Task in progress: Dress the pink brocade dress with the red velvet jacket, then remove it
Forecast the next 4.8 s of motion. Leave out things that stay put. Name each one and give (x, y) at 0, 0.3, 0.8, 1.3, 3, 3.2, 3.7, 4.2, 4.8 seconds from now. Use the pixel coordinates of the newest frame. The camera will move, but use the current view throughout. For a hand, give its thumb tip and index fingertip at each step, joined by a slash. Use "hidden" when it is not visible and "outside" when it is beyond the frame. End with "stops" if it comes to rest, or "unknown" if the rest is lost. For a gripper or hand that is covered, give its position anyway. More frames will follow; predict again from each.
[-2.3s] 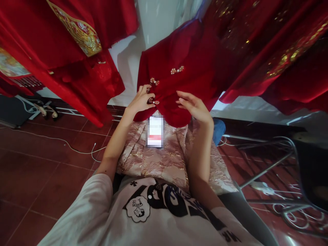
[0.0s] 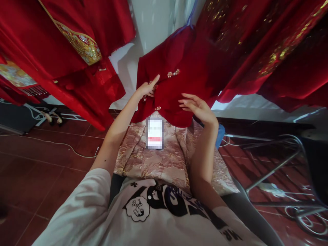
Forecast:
red velvet jacket: (175, 78) (175, 78) (177, 79) (176, 80) (129, 100) (195, 119) stops
pink brocade dress: (170, 152) (170, 152) (170, 152) (170, 152) (170, 134) (170, 134) (170, 133) (171, 137) (172, 138)
right hand: (182, 101)/(179, 94) (181, 103)/(178, 97) (182, 96)/(179, 92) (168, 57)/(181, 59) (224, 47)/(207, 77) unknown

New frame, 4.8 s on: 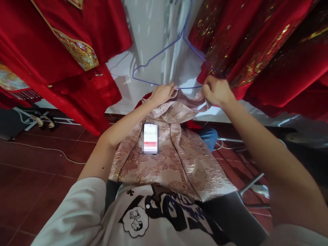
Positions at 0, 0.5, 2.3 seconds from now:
left hand: (174, 88)/(172, 88) (169, 84)/(165, 93) (134, 77)/(131, 78)
right hand: (204, 86)/(201, 88) (224, 83)/(228, 82) (213, 54)/(213, 63)

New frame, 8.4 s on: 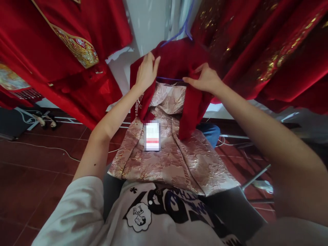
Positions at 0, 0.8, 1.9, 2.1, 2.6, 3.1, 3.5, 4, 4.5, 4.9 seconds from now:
red velvet jacket: (175, 67) (170, 78) (171, 81) (172, 82) (170, 79) stops
left hand: (159, 61)/(160, 63) (169, 78)/(170, 68) (170, 83)/(172, 80) (170, 83)/(172, 82) (156, 86)/(156, 84) (150, 100)/(151, 94) (150, 100)/(152, 94) (152, 98)/(153, 93) (150, 95)/(152, 92) (149, 97)/(150, 93)

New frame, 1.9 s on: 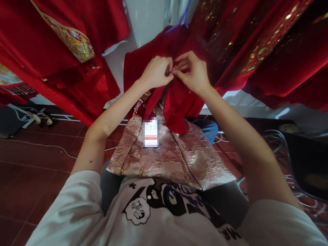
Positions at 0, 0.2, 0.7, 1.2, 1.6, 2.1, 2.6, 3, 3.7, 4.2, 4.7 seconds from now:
left hand: (169, 78)/(171, 75) (169, 79)/(171, 77) (155, 82)/(155, 80) (149, 96)/(149, 90) (149, 97)/(150, 90) (150, 94)/(152, 89) (148, 92)/(151, 88) (147, 93)/(148, 89) (151, 112)/(147, 105) (149, 109)/(150, 104) (146, 102)/(147, 100)
right hand: (167, 73)/(174, 62) (167, 74)/(174, 61) (186, 91)/(192, 79) (165, 90)/(172, 78) (153, 92)/(160, 89) (153, 92)/(157, 86) (154, 89)/(154, 85) (155, 88)/(155, 85) (162, 113)/(163, 110) (163, 111)/(169, 109) (166, 105)/(172, 104)

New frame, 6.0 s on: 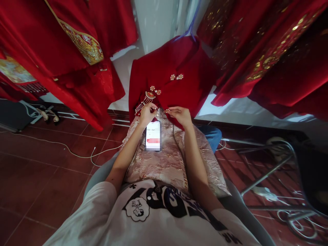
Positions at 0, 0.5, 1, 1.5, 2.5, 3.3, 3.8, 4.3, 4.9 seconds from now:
red velvet jacket: (171, 77) (170, 77) (171, 78) (170, 79) (171, 78) (174, 81) (173, 80) (173, 81) (172, 60)
right hand: (165, 111)/(167, 109) (158, 107)/(159, 106) (159, 108)/(160, 107) (186, 98)/(186, 97) (160, 113)/(164, 108) (165, 113)/(170, 110) (166, 103)/(169, 99) (168, 61)/(178, 65) (208, 69)/(213, 61)

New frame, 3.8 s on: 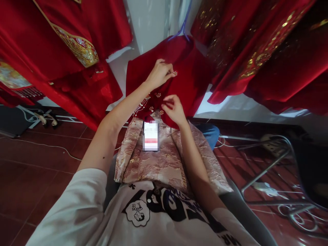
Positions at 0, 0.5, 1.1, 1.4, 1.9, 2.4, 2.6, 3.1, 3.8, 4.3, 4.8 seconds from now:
red velvet jacket: (169, 81) (169, 81) (167, 61) (168, 60) (169, 62) (204, 110) stops
pink brocade dress: (166, 152) (166, 152) (166, 152) (166, 152) (165, 134) (164, 135) (164, 135) (164, 135) (167, 142) (167, 138) (167, 139)
left hand: (173, 76)/(170, 75) (161, 81)/(157, 84) (148, 55)/(142, 57) (146, 63)/(144, 63) (140, 68)/(144, 62) (141, 48)/(137, 62) (142, 47)/(134, 62) (131, 53)/(128, 69) (181, 94)/(183, 94) (171, 94)/(171, 96) (173, 95)/(174, 98)
right hand: (162, 103)/(166, 100) (164, 62)/(173, 66) (203, 69)/(208, 61) (204, 74)/(207, 66) (201, 76)/(212, 60) (198, 66)/(206, 72) (199, 68)/(202, 77) (217, 65)/(213, 64) (193, 99)/(193, 99) (225, 75)/(222, 73) (231, 74)/(232, 65)

